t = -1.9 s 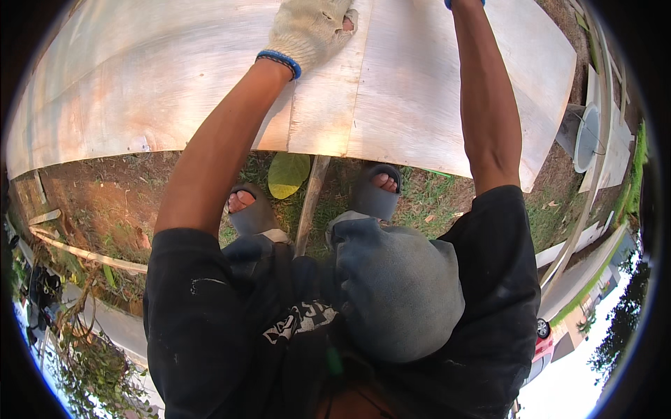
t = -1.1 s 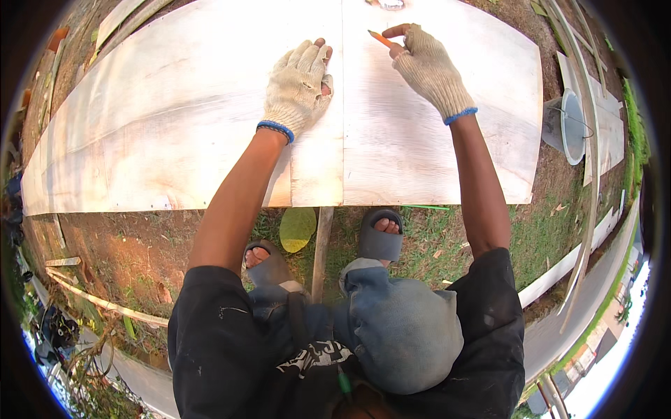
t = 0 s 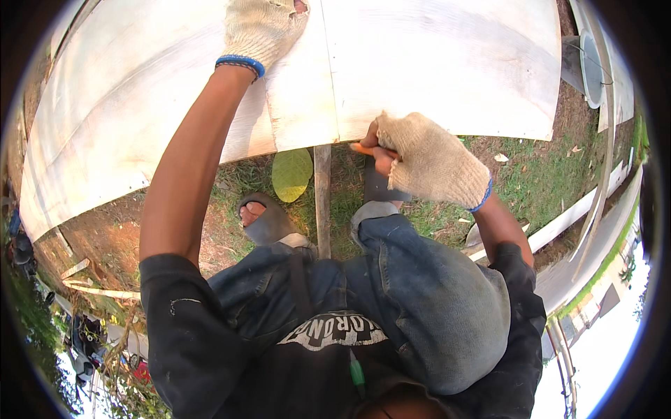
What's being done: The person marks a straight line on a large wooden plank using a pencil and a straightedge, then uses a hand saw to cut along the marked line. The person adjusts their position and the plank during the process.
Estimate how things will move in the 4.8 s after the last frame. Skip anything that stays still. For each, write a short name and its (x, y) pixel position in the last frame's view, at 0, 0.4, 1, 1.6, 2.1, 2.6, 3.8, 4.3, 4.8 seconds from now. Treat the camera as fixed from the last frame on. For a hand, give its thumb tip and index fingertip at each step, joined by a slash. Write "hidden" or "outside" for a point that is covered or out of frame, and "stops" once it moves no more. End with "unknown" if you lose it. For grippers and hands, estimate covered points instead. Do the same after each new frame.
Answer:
orange pencil: (367, 150) outside (350, 147) (348, 184) (344, 166) (332, 157) (312, 153) (309, 154) (300, 176)
short plywood straightedge strip: (297, 47) (298, 21) (292, 23) (238, 49) (109, 165) (102, 178) (195, 249) (188, 250) (188, 250)
left hand: outside (295, 1)/outside (295, 1)/outside (267, 28)/(276, 3) (112, 155)/(87, 165) (119, 162)/(113, 163) (236, 255)/(239, 252) (231, 267)/(223, 259) (249, 224)/(247, 222)
right hand: (384, 153)/(376, 141) outside (365, 144)/(361, 125) (360, 180)/(360, 176) (356, 176)/(348, 164) (359, 161)/(352, 152) (317, 154)/(318, 149) (321, 160)/(314, 150) (320, 176)/(317, 169)

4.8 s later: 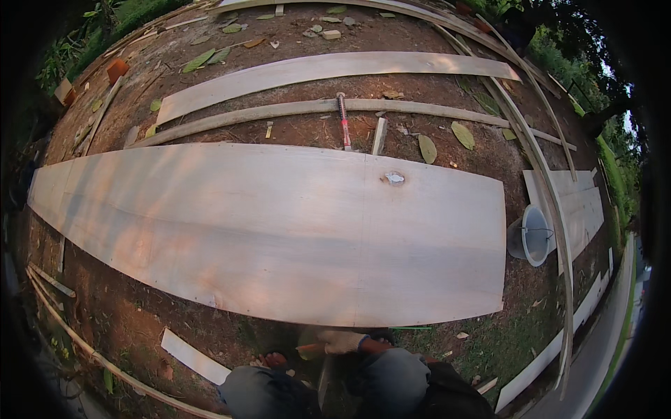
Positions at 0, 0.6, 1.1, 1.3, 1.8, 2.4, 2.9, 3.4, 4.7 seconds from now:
orange pencil: (309, 347) (458, 320) outside outside hidden hidden (581, 390) hidden hidden
left hand: (260, 369)/(256, 368) (261, 385)/(250, 372) outside/(238, 415) outside outside/(187, 412) outside outside outside outside/(202, 414)
right hand: (324, 349)/(322, 345) (460, 332)/(458, 332) outside outside (478, 390)/(466, 381) (509, 373)/(507, 375) unknown

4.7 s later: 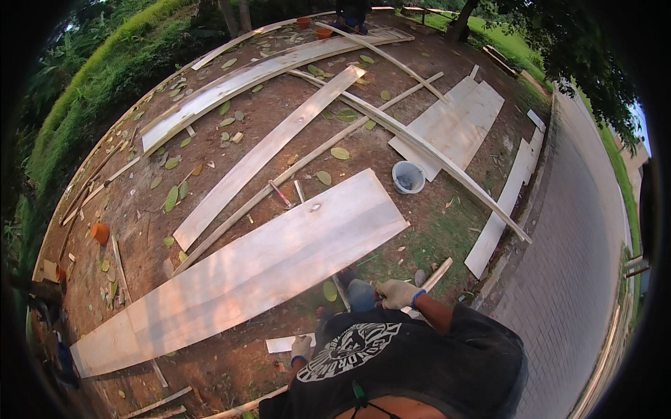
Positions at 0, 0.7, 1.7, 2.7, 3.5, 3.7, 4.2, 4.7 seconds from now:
left hand: (308, 337)/(305, 337) (310, 347)/(307, 347) (323, 340)/(318, 341) (305, 376)/(311, 380) (241, 397)/(251, 398) (215, 410)/(223, 411) (129, 407)/(133, 408) (135, 416)/(138, 416)
right hand: (380, 306)/(377, 296) (371, 303)/(369, 292) (364, 274)/(366, 272) (261, 319)/(261, 317) (172, 351)/(178, 350) (148, 363)/(152, 367) (119, 376)/(123, 380) (95, 379)/(98, 379)

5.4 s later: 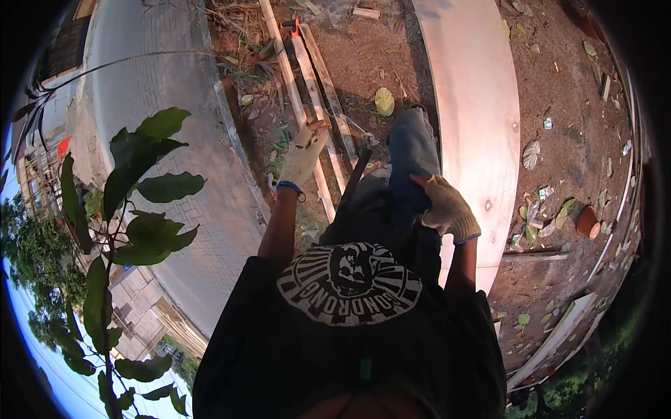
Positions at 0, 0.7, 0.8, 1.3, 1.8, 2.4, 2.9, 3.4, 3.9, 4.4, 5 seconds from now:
hand saw with orange handle: (296, 30) (296, 30) (296, 30) (296, 30) (296, 24) outside (283, 42) (303, 120) (343, 173) (322, 206) (348, 300)
left hand: (321, 138)/(319, 131) (325, 61)/(320, 89) (334, 56)/(320, 84) (338, 43)/(323, 62) (337, 35)/(332, 54) (347, 2)/(350, 19) (378, 39)/(390, 46) (457, 56)/(459, 53) (436, 74)/(429, 68) (438, 127)/(441, 123) (445, 253)/(449, 242)
right hand: (429, 214)/(418, 175) outside outside (307, 18)/(304, 17) (302, 11)/(297, 12) outside (299, 27)/(301, 24) (313, 105)/(314, 102) (346, 159)/(348, 157) (318, 192)/(316, 190) (341, 232)/(339, 226)

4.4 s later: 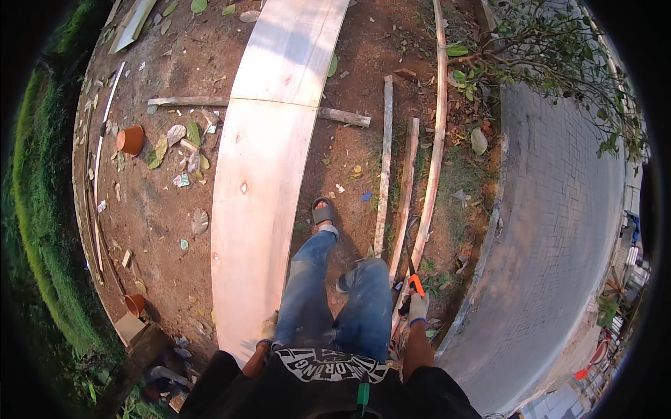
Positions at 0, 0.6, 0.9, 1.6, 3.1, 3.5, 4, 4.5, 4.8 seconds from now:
hand saw with orange handle: (414, 280) (452, 143) (459, 69) hidden outside outside outside outside outside
left hand: (281, 320)/(278, 315) (289, 190)/(283, 193) (321, 82)/(314, 86) outside outside outside outside outside outside
right hand: (411, 288)/(413, 288) (416, 230)/(415, 233) (455, 85)/(458, 89) (451, 77)/(454, 90) outside outside outside outside outside

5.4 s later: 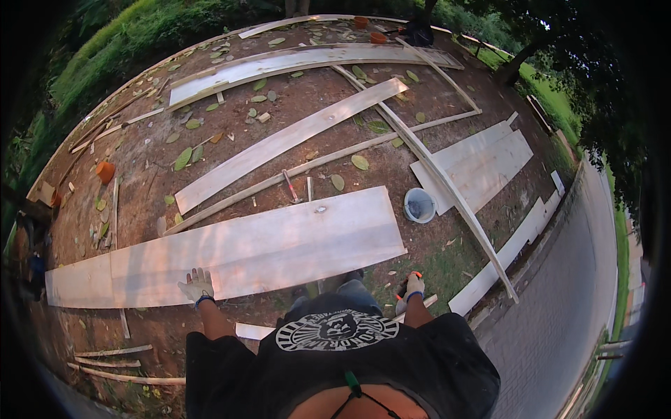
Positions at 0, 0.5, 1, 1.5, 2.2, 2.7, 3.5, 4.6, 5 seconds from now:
hand saw with orange handle: (416, 275) (375, 291) (376, 298) (393, 298) (391, 270) (358, 260) (323, 248) stops
large plywood plank: (204, 262) (204, 262) (204, 262) (204, 262) (204, 262) (204, 262) (237, 263) (241, 268) (240, 269)
left hand: (177, 281)/(188, 273) (247, 292)/(260, 295) (526, 214)/(567, 205) (415, 210)/(419, 190) (295, 321)/(292, 323) (301, 219)/(296, 216) (300, 201)/(296, 202) stops
right hand: (410, 274)/(407, 275) (377, 295)/(374, 296) (380, 300)/(377, 300) (389, 299)/(386, 300) (391, 277)/(392, 278) (363, 274)/(366, 274) (323, 264)/(326, 267) (318, 260)/(321, 262) (319, 259)/(322, 261)

